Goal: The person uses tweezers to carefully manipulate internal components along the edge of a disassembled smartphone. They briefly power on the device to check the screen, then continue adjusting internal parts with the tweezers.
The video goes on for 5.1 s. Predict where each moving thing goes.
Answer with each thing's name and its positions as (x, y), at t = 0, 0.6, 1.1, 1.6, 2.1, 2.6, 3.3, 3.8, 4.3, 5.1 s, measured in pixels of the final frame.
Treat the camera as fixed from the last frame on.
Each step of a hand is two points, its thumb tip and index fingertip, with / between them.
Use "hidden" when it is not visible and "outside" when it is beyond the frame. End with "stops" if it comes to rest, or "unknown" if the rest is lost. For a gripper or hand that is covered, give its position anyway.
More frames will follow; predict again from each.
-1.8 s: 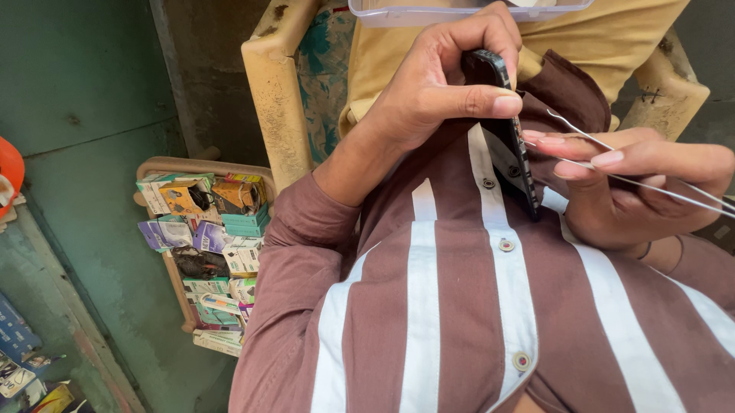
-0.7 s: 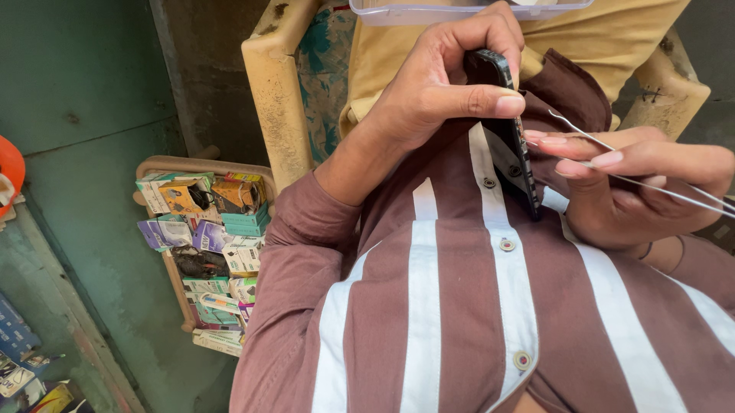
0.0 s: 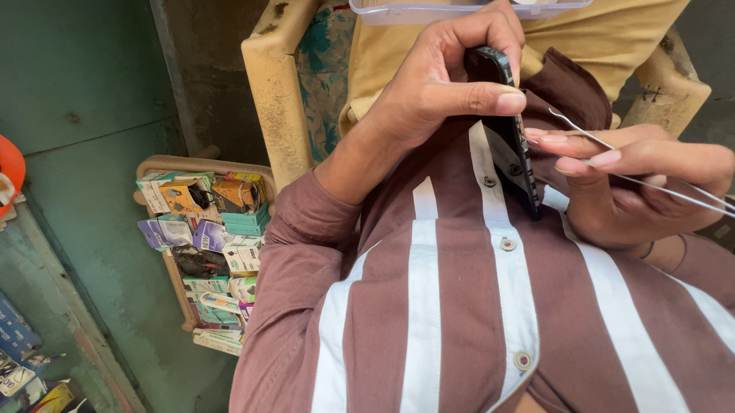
black disassembled smartphone: (512, 132) (513, 133) (511, 133) (511, 133) (512, 134) (511, 134) (510, 133) (512, 134) (511, 133) (486, 153)
left hand: (514, 111)/(497, 91) (514, 110)/(496, 92) (513, 112)/(496, 93) (512, 112)/(497, 94) (514, 113)/(496, 94) (514, 113)/(496, 95) (512, 112)/(495, 93) (514, 111)/(496, 93) (510, 112)/(496, 92) (447, 160)/(455, 121)
right hand: (573, 154)/(593, 146) (569, 153)/(578, 156) (564, 152)/(579, 156) (567, 155)/(582, 157) (569, 157)/(583, 153) (570, 157)/(590, 153) (566, 157)/(590, 150) (568, 156)/(585, 152) (589, 145)/(597, 156) (598, 167)/(597, 165)

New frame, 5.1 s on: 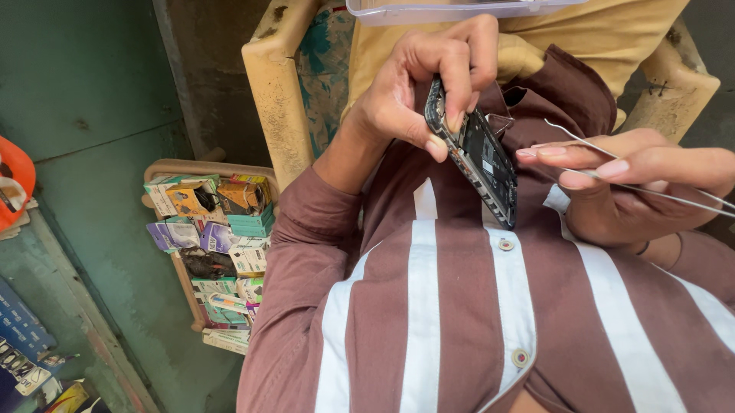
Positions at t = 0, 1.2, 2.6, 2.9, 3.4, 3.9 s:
black disassembled smartphone: (478, 154) (477, 158) (500, 138) stops
curved metal tweezers: (637, 181) (632, 191) (628, 193) stops
left hand: (438, 161)/(446, 121) (441, 166)/(452, 129) (495, 123)/(483, 98) stops
right hand: (594, 164)/(593, 161) (607, 184)/(558, 193) (558, 169)/(592, 163) (553, 165)/(589, 158) stops

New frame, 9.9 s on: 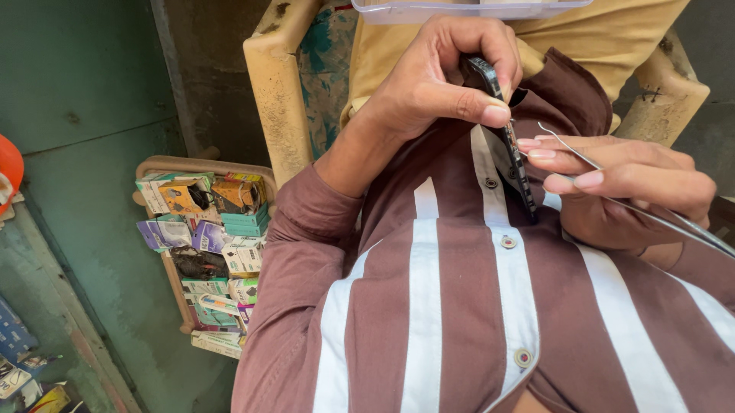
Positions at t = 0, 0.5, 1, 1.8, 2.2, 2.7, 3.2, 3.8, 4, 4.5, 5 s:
right hand: (560, 168)/(596, 163) (560, 159)/(592, 163) (562, 159)/(599, 161) (556, 159)/(587, 162) (554, 161)/(585, 162) (554, 163)/(587, 161) (555, 164)/(586, 161) (551, 160)/(582, 163) (547, 157)/(579, 162) (549, 156)/(582, 162) (556, 164)/(594, 160)

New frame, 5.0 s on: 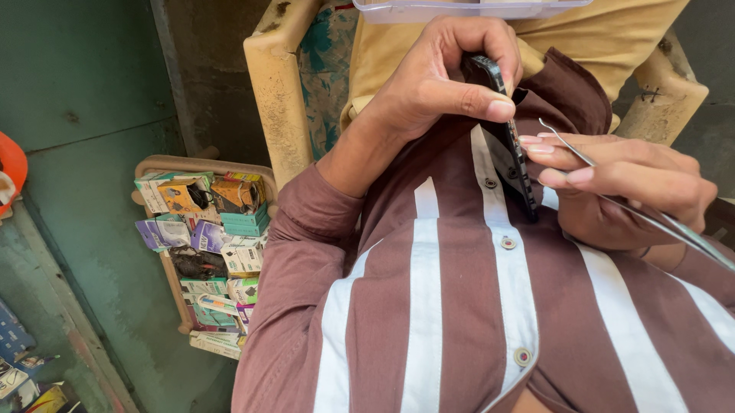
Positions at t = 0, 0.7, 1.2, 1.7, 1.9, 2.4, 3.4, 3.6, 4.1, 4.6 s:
left hand: (505, 117)/(497, 90) (491, 126)/(486, 94) stops
right hand: (559, 165)/(597, 161) (564, 178)/(612, 161) (561, 180)/(599, 163) (551, 179)/(593, 164) (551, 176)/(592, 164) (548, 174)/(583, 166) (546, 172)/(577, 173) (545, 173)/(573, 174) (536, 173)/(573, 173) (539, 167)/(574, 173)

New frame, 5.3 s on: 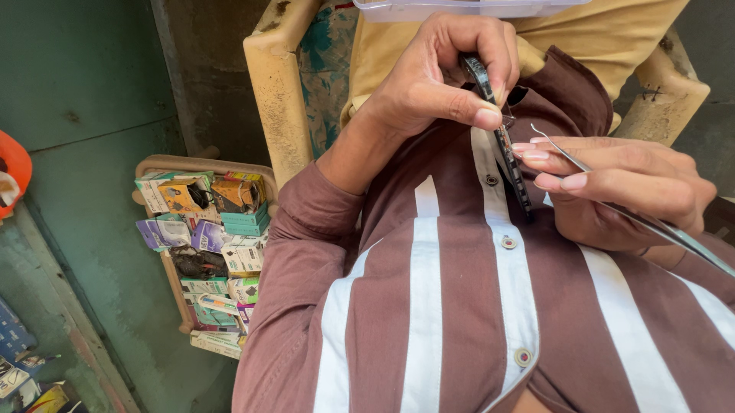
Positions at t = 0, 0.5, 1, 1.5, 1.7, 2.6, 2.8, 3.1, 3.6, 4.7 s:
black disassembled smartphone: (501, 138) (503, 139) (503, 140) (504, 140) (504, 141) (505, 137) (502, 138) (502, 137) (504, 125) (507, 124)
curved metal tweezers: (621, 206) (625, 206) (625, 210) (624, 214) (628, 209) (629, 212) (625, 212) (631, 207) (633, 175) (634, 173)
left hand: (493, 124)/(490, 94) (496, 128)/(490, 95) (495, 131)/(487, 98) (496, 128)/(491, 95) (496, 127)/(491, 94) (496, 126)/(489, 95) (496, 126)/(488, 94) (492, 119)/(488, 88) (498, 91)/(492, 68) (503, 84)/(495, 63)
right hand: (538, 168)/(577, 170) (549, 171)/(580, 172) (548, 179)/(576, 178) (547, 172)/(580, 174) (546, 175)/(574, 175) (551, 183)/(583, 178) (547, 176)/(579, 175) (550, 170)/(587, 170) (569, 153)/(601, 143) (572, 144)/(592, 138)

